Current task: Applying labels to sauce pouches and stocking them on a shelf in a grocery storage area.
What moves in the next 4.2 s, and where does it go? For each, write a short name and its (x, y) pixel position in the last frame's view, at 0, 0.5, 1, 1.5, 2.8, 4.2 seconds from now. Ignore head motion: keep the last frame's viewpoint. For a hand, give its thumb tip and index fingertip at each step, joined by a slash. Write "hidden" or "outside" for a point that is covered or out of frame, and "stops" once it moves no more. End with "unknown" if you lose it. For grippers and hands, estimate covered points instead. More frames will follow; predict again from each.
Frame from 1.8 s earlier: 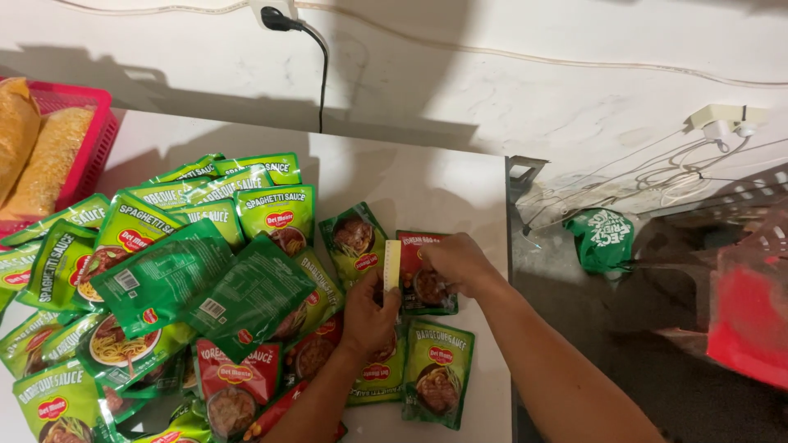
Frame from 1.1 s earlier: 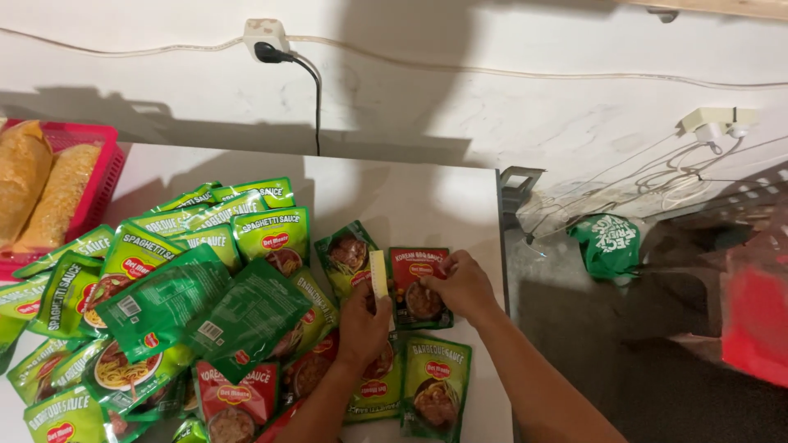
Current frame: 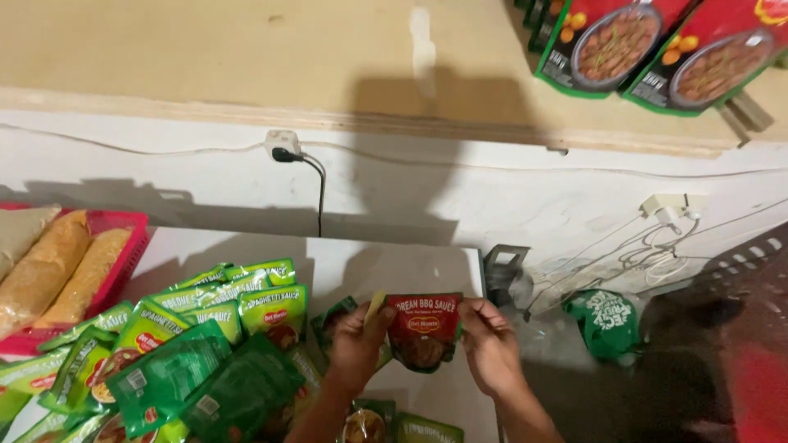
pale yellow label strip: (374, 308) (394, 217) outside (426, 92) (414, 13) hidden
red Korean BBQ sauce pouch: (422, 330) (466, 255) (489, 71) (473, 45) outside outside
left hand: (389, 313)/(397, 319) (409, 221)/(416, 216) outside (428, 99)/(428, 68) (415, 19)/(408, 26) (434, 9)/(435, 19)
right hand: (466, 308)/(460, 310) (543, 222)/(536, 210) (575, 29)/(558, 33) (491, 142)/(498, 125) (458, 150)/(468, 92) (451, 152)/(462, 95)

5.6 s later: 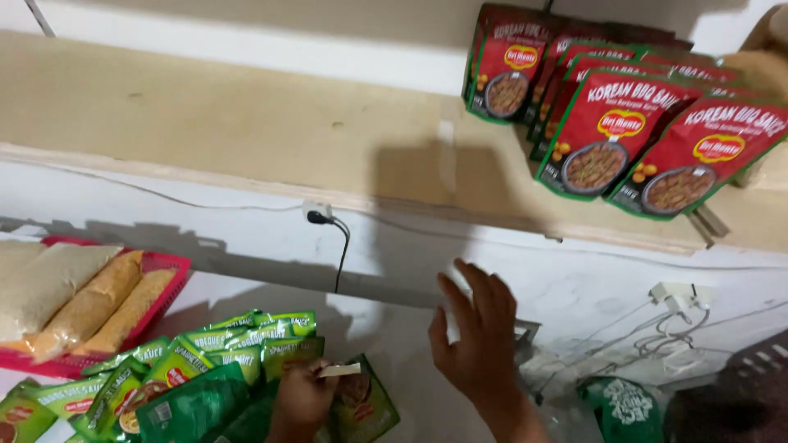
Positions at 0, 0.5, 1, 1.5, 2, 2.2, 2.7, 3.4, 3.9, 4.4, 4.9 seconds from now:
pale yellow label strip: (339, 370) (353, 368) (331, 338) (318, 325) (374, 352) (398, 361) (391, 371) outside outside (354, 379) (380, 379)
red Korean BBQ sauce pouch: hidden outside outside outside (408, 375) (417, 371) (427, 355) stops
red Korean BBQ sauce pouch: hidden hidden outside outside outside outside outside outside outside (416, 367) (402, 362)
dark green sauce pouch with barcode: (256, 416) (256, 416) (261, 397) (281, 398) (295, 384) stops
left hand: (336, 372)/(336, 368) (344, 376)/(350, 369) (334, 347)/(342, 345) (322, 337)/(331, 338) (386, 362)/(387, 362) (406, 376)/(403, 366) (394, 381)/(391, 378) outside outside (348, 389)/(343, 381) (377, 389)/(371, 369)
right hand: (440, 309)/(443, 276) outside outside outside (423, 399)/(417, 383) (428, 408)/(425, 390) outside outside outside (437, 350)/(435, 347) (431, 359)/(451, 335)

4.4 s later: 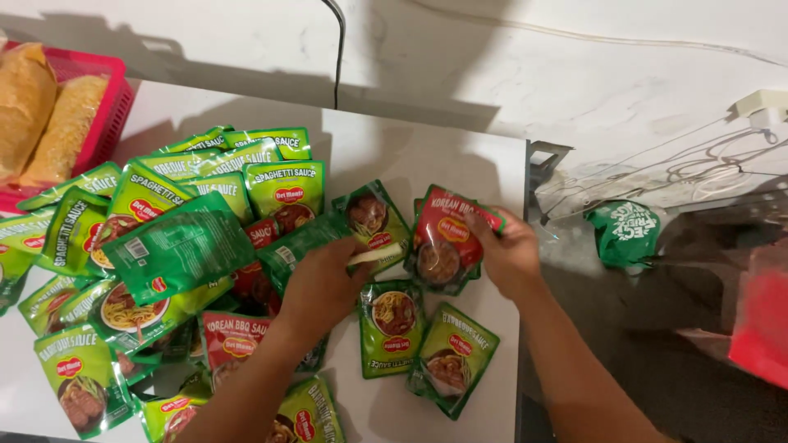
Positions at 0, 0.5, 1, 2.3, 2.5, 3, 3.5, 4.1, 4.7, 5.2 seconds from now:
pale yellow label strip: (376, 255) (405, 254) (429, 253) (426, 265) (426, 263) (392, 268) (421, 277) (406, 256) (409, 257) (421, 277)
red Korean BBQ sauce pouch: (447, 240) (427, 234) stops
left hand: (370, 265)/(363, 256) (401, 264)/(393, 243) (415, 261)/(423, 249) (414, 273)/(425, 285) (417, 277)/(425, 286) (384, 286)/(391, 278) (421, 284)/(423, 277) (415, 273)/(413, 258) (420, 267)/(417, 258) (424, 279)/(421, 269)
right hand: (469, 221)/(464, 218) (458, 231)/(482, 205) (445, 257)/(444, 236) (436, 283)/(436, 267) (435, 287)/(437, 276) (460, 267)/(452, 263) (450, 280)/(435, 265) (437, 286)/(423, 272) (434, 274)/(432, 270) (442, 276)/(439, 272)

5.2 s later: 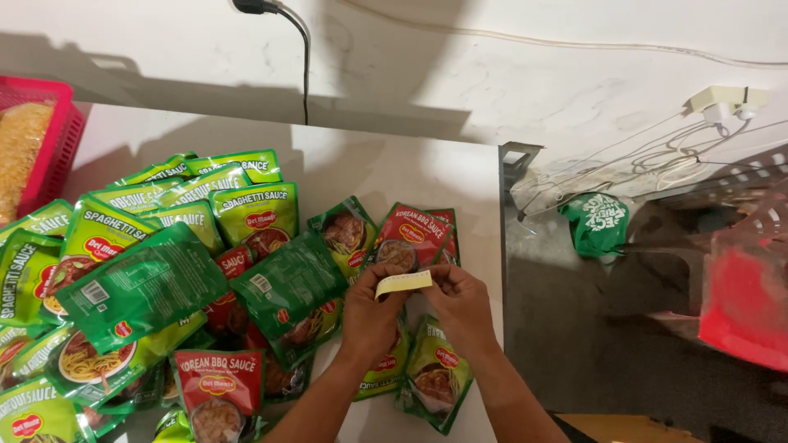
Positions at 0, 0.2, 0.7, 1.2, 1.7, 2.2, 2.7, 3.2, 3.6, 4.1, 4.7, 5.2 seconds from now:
pale yellow label strip: (404, 283) (403, 287) (391, 230) (384, 212) (364, 222) (383, 227) (384, 231) (352, 229) (354, 236) (358, 239) (471, 187) outside
red Korean BBQ sauce pouch: (409, 241) (409, 241) (411, 244) (398, 253) (389, 253) (395, 254) (393, 256) (388, 260) (402, 259) (409, 258) (529, 157) outside
left hand: (407, 285)/(403, 275) (402, 286)/(402, 275) (388, 234)/(385, 216) (387, 223)/(383, 226) (378, 224)/(386, 239) (384, 238)/(391, 239) (382, 241)/(392, 235) (367, 229)/(384, 236) (390, 256)/(394, 252) (382, 243)/(393, 249) (464, 146)/(475, 132) outside
right hand: (424, 281)/(422, 276) (427, 279)/(424, 276) (436, 258)/(433, 258) (434, 246)/(432, 248) (403, 259)/(411, 259) (408, 259)/(406, 255) (404, 264)/(410, 255) (419, 247)/(431, 234) (445, 234)/(432, 235) (450, 238)/(435, 238) (588, 143)/(569, 139) outside

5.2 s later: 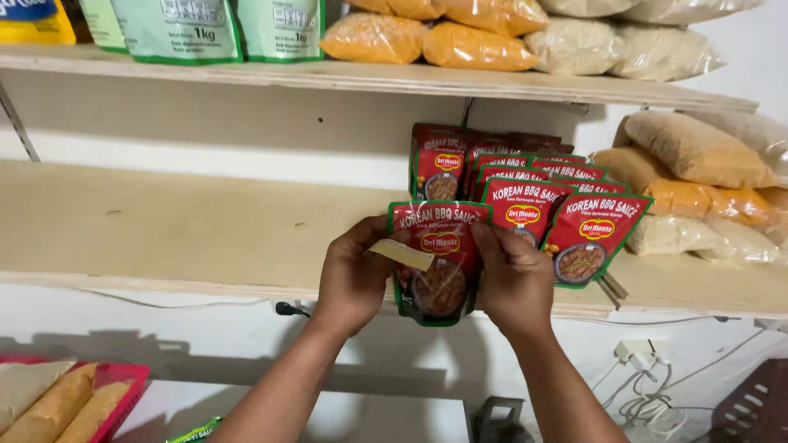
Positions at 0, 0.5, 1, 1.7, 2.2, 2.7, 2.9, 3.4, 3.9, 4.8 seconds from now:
pale yellow label strip: (401, 253) (383, 193) (377, 180) (398, 227) (411, 194) (416, 196) (417, 195) (416, 202) (405, 213) outside
red Korean BBQ sauce pouch: (437, 261) (409, 211) (409, 220) (410, 211) (433, 186) (441, 183) (442, 182) (444, 182) (442, 181) hidden
left hand: (402, 238)/(411, 227) (381, 191)/(387, 177) (386, 184)/(396, 192) (411, 231)/(394, 221) (425, 206)/(414, 189) (433, 209)/(418, 201) (435, 209)/(422, 205) (430, 212)/(414, 205) (389, 229)/(402, 224) outside
right hand: (479, 230)/(468, 229) (429, 266)/(458, 239) (426, 278)/(428, 265) (423, 282)/(423, 272) (420, 284)/(420, 274) (421, 280)/(419, 273) (421, 279)/(419, 272) (421, 280)/(421, 273) (428, 278)/(428, 267) outside

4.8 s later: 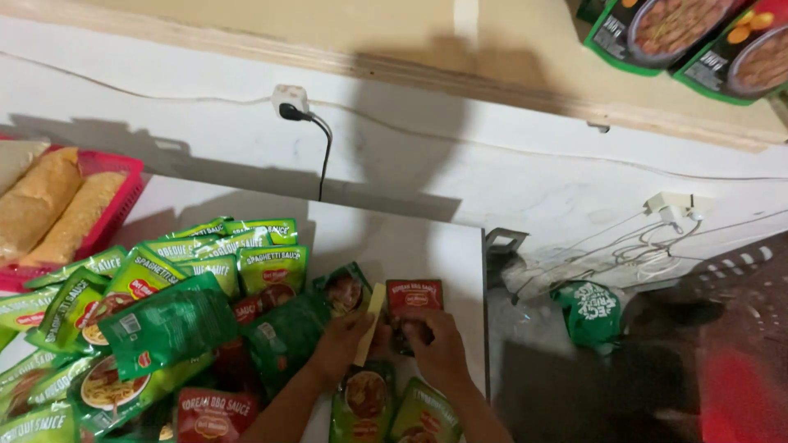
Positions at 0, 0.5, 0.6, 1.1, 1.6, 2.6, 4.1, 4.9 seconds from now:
pale yellow label strip: (369, 324) (400, 310) (397, 316) (386, 310) (383, 312) (385, 309) stops
left hand: (370, 313)/(381, 326) (387, 321)/(393, 303) (385, 322)/(389, 305) (378, 317)/(382, 310) (377, 319)/(381, 305) (379, 323)/(382, 304) (373, 315)/(375, 302) (373, 316)/(376, 303)
right hand: (409, 326)/(410, 315) (394, 317)/(391, 318) (398, 313)/(393, 313) (397, 321)/(400, 310) (388, 328)/(388, 318) (388, 330)/(390, 325) (415, 307)/(413, 304) (412, 306)/(409, 303)

